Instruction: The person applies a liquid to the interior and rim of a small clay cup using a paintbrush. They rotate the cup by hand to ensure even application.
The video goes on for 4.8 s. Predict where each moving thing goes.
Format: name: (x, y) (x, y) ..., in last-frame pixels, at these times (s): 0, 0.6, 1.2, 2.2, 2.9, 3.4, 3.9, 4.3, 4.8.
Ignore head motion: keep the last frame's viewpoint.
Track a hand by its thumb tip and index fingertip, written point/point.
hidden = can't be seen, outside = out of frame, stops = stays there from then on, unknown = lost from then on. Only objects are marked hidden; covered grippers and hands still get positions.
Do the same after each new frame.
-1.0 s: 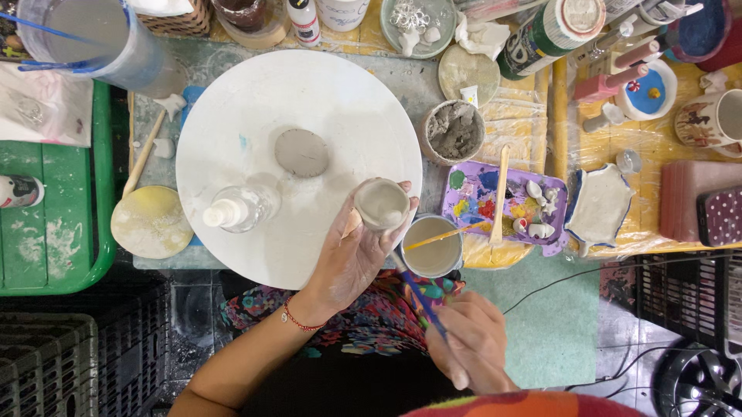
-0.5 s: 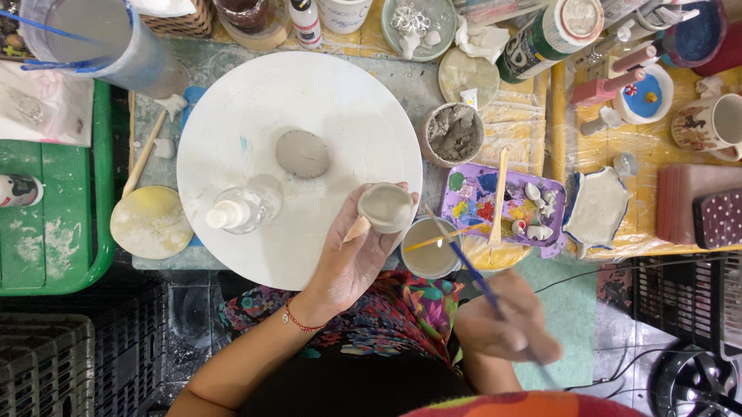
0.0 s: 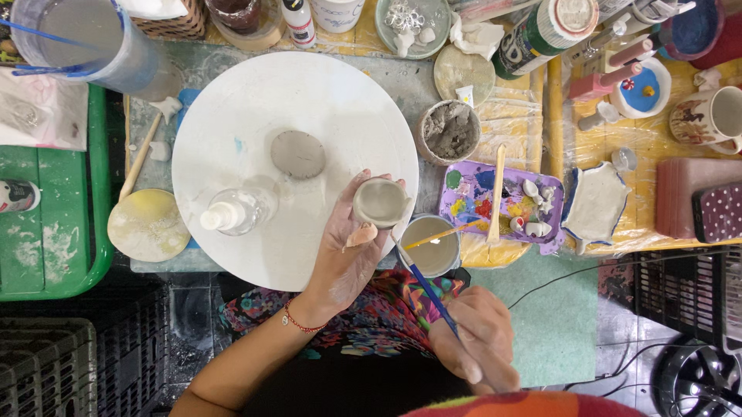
blue-handled paintbrush: (443, 313) (500, 289) (495, 289) (488, 295) (497, 307) (496, 309) (493, 296) (499, 295) (513, 273)
left hand: (373, 232)/(370, 173) (371, 231)/(372, 177) (375, 234)/(372, 179) (361, 220)/(368, 184) (362, 226)/(368, 190) (367, 224)/(364, 187) (362, 225)/(365, 189) (354, 215)/(368, 186) (354, 214)/(373, 181)
right hand: (477, 366)/(489, 338) (526, 320)/(529, 298) (528, 316)/(522, 294) (523, 325)/(513, 301) (541, 332)/(528, 310) (532, 334)/(522, 310) (525, 323)/(514, 302) (526, 312)/(520, 292) (550, 287)/(537, 268)

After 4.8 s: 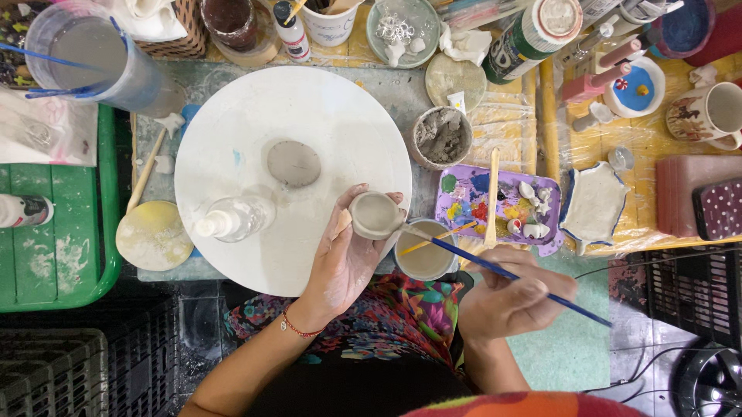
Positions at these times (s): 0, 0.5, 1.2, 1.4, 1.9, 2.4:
blue-handled paintbrush: (506, 273) (528, 285) (526, 288) (521, 292) (567, 254) (582, 242)
right hand: (541, 287)/(530, 268) (591, 300)/(562, 284) (589, 320)/(572, 300) (561, 291)/(548, 284) (595, 254)/(570, 247) (580, 266)/(592, 258)

